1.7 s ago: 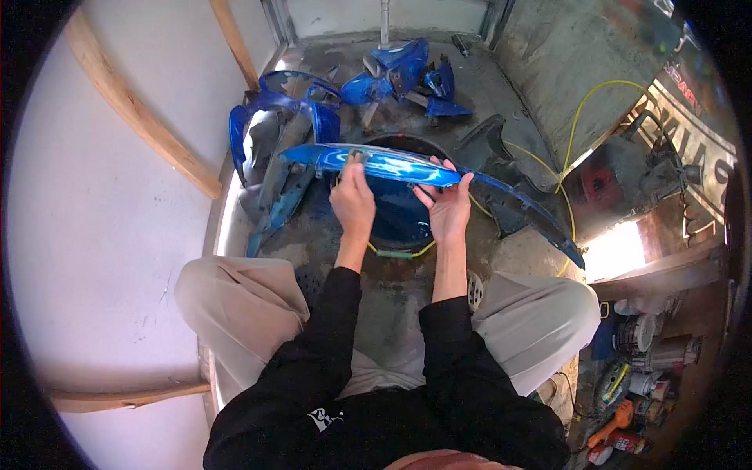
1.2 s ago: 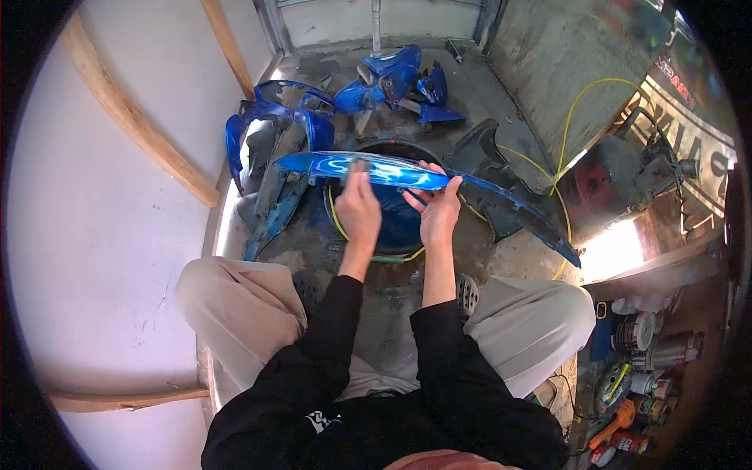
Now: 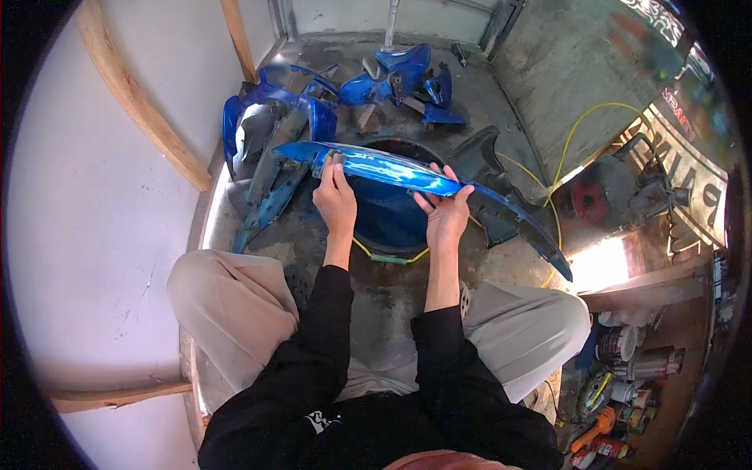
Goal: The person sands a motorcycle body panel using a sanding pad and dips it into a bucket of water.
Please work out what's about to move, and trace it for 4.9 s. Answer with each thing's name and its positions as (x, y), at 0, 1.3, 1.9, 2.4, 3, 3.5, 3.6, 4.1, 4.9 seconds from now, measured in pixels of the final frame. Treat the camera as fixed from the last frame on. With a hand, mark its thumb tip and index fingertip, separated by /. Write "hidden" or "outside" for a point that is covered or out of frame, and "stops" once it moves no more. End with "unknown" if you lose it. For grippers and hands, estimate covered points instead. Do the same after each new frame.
long blue motorcycle body panel: (399, 172) (398, 172) (396, 169) (396, 168) (399, 171) (398, 168) (394, 168) (397, 149) (401, 152)
sanding pad: (335, 159) (356, 160) (448, 190) (444, 188) (334, 158) (302, 165) (301, 176) (377, 191) (383, 214)
left hand: (339, 163)/(337, 154) (361, 161)/(364, 158) (451, 205)/(455, 189) (447, 199)/(449, 185) (340, 162)/(343, 160) (297, 162)/(303, 162) (289, 170)/(298, 168) (362, 175)/(365, 179) (388, 218)/(385, 211)
right hand: (474, 183)/(446, 163) (472, 184)/(446, 167) (473, 183)/(447, 164) (473, 178)/(447, 161) (473, 178)/(446, 160) (476, 178)/(442, 161) (471, 171)/(439, 161) (454, 141)/(441, 143) (453, 145)/(440, 146)

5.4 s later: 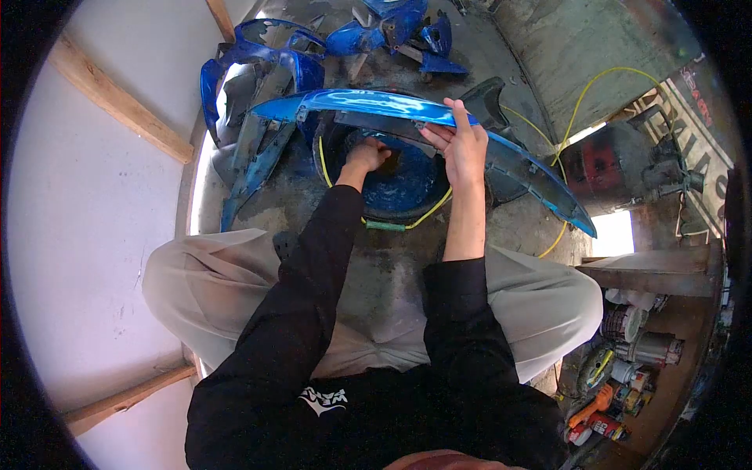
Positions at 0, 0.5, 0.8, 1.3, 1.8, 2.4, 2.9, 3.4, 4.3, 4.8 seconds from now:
long blue motorcycle body panel: (399, 106) (398, 106) (399, 107) (399, 108) (400, 114) (399, 111) (437, 120) (401, 116) (513, 76) (464, 104)
sanding pad: (389, 160) (379, 176) (370, 172) (381, 161) (376, 174) (395, 159) (420, 112) (433, 90) (305, 70) (356, 127)
left hand: (387, 151)/(383, 143) (384, 166)/(379, 143) (370, 159)/(368, 150) (374, 155)/(382, 148) (377, 169)/(376, 166) (388, 159)/(399, 157) (410, 114)/(426, 115) (419, 82)/(436, 79) (294, 62)/(300, 48) (347, 119)/(357, 107)
right hand: (460, 98)/(442, 98) (460, 98)/(443, 99) (460, 99)/(443, 99) (460, 101)/(442, 100) (460, 107)/(441, 105) (461, 104)/(442, 102) (460, 104)/(443, 103) (454, 106)/(438, 106) (596, 38)/(578, 44) (495, 51)/(482, 60)

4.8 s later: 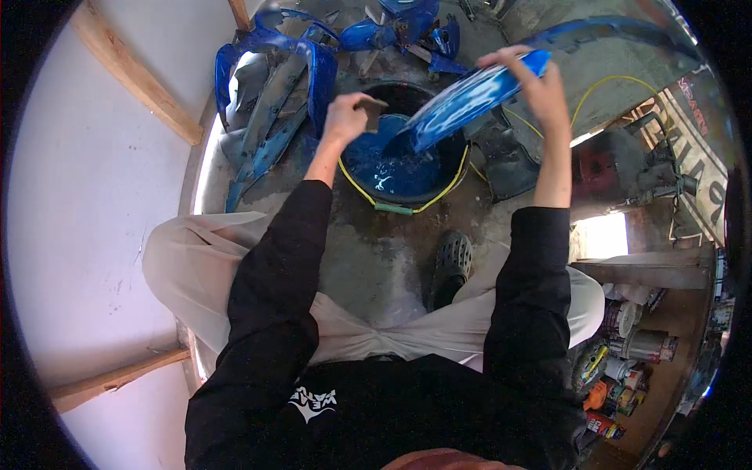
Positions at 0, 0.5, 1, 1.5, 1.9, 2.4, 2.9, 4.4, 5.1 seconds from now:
long blue motorcycle body panel: (476, 94) (462, 105) (459, 103) (441, 99) (456, 100) (452, 98) (436, 95) (432, 97) (431, 101)
sanding pad: (370, 114) (391, 97) (413, 79) (440, 52) (419, 75) (399, 98) (456, 36) (458, 23) (376, 101)
left hand: (362, 106)/(372, 96) (369, 141)/(365, 135) (399, 75)/(413, 75) (430, 39)/(434, 45) (374, 119)/(370, 116) (387, 93)/(397, 89) (452, 37)/(441, 29) (429, 21)/(423, 15) (373, 92)/(372, 91)
right hand: (505, 49)/(493, 57) (482, 55)/(474, 70) (482, 50)/(471, 64) (455, 47)/(456, 49) (472, 54)/(463, 52) (506, 60)/(460, 53) (458, 50)/(448, 59) (451, 52)/(441, 55) (444, 55)/(441, 60)

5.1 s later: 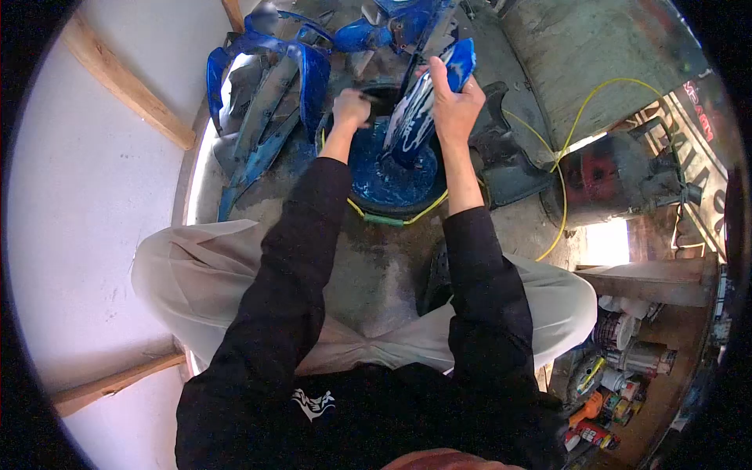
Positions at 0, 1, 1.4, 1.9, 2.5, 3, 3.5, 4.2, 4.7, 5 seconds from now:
long blue motorcycle body panel: (421, 108) (424, 109) (411, 109) (416, 101) (422, 101) (412, 102) (423, 104) (484, 94) (500, 113) (506, 115)
sanding pad: (368, 106) (429, 16) (440, 20) (401, 64) (372, 100) (436, 11) (390, 66) (347, 141) stops
left hand: (364, 97)/(363, 95) (412, 13)/(426, 16) (422, 10)/(426, 10) (362, 119)/(355, 119) (368, 87)/(375, 92) (416, 4)/(427, 5) (370, 60)/(384, 46) (336, 136)/(340, 125) stops
right hand: (435, 58)/(432, 64) (430, 59)/(428, 59) (427, 49)/(418, 57) (428, 51)/(416, 60) (423, 57)/(416, 61) (413, 54)/(405, 60) (421, 52)/(421, 65) (552, 35)/(544, 42) (561, 62)/(555, 69) (573, 72)/(566, 75)

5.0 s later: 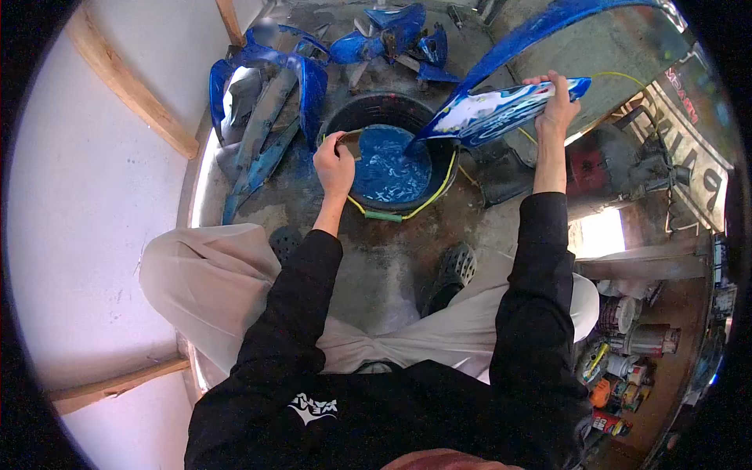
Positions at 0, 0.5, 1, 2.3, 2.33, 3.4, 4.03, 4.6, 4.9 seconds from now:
long blue motorcycle body panel: (493, 112) (471, 111) (463, 131) (429, 97) (426, 97) (400, 112) (409, 109) (406, 112) (403, 111)
sanding pad: (349, 143) (350, 143) (350, 143) (374, 123) (368, 124) (350, 158) (334, 149) (329, 148) (329, 156)
left hand: (339, 143)/(342, 131) (339, 141)/(342, 129) (339, 138)/(342, 129) (374, 91)/(376, 100) (370, 92)/(369, 102) (353, 130)/(355, 130) (322, 113)/(330, 123) (325, 126)/(328, 131) (326, 132)/(329, 132)
right hand: (551, 67)/(546, 72) (541, 61)/(533, 65) (512, 91)/(507, 95) (531, 98)/(502, 89) (531, 97)/(499, 87) (454, 119)/(451, 123) (479, 122)/(471, 123) (466, 110)/(479, 112) (456, 98)/(450, 100)

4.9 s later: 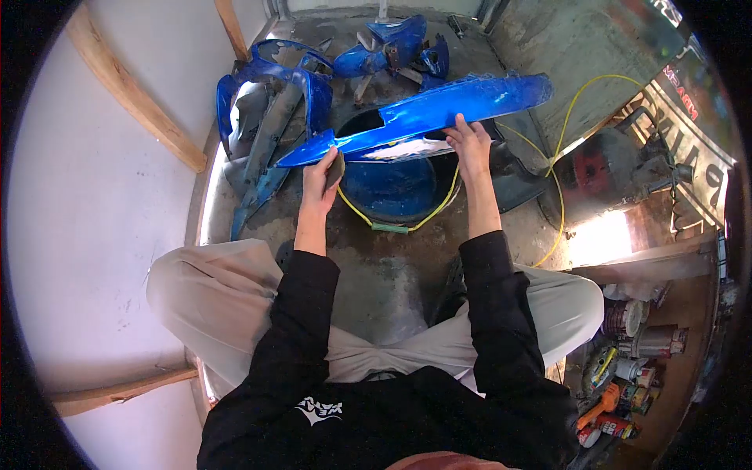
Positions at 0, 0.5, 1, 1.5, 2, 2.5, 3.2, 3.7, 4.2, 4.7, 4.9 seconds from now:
long blue motorcycle body panel: (405, 125) (455, 100) (358, 67) (354, 138) (362, 134) (366, 113) (365, 131) (374, 135) (379, 122) (366, 129) (359, 125)
sanding pad: (335, 170) (299, 168) (361, 138) (334, 166) (344, 167) (390, 196) hidden hidden (392, 178) (343, 133) (378, 133)
left hand: (331, 147)/(334, 147) (282, 139)/(296, 138) (364, 96)/(364, 87) (323, 134)/(320, 138) (331, 132)/(335, 148) (393, 189)/(392, 173) (379, 186)/(380, 180) (379, 181)/(386, 179) (387, 176)/(401, 168) (349, 129)/(350, 112) (389, 150)/(390, 128)
right hand: (457, 111)/(452, 112) (510, 54)/(508, 47) (392, 63)/(386, 43) (453, 123)/(456, 119) (447, 159)/(454, 160) (451, 149)/(455, 160) (448, 155)/(459, 160) (455, 169)/(465, 178) (451, 155)/(459, 173) (425, 159)/(435, 172) (425, 157)/(436, 172)

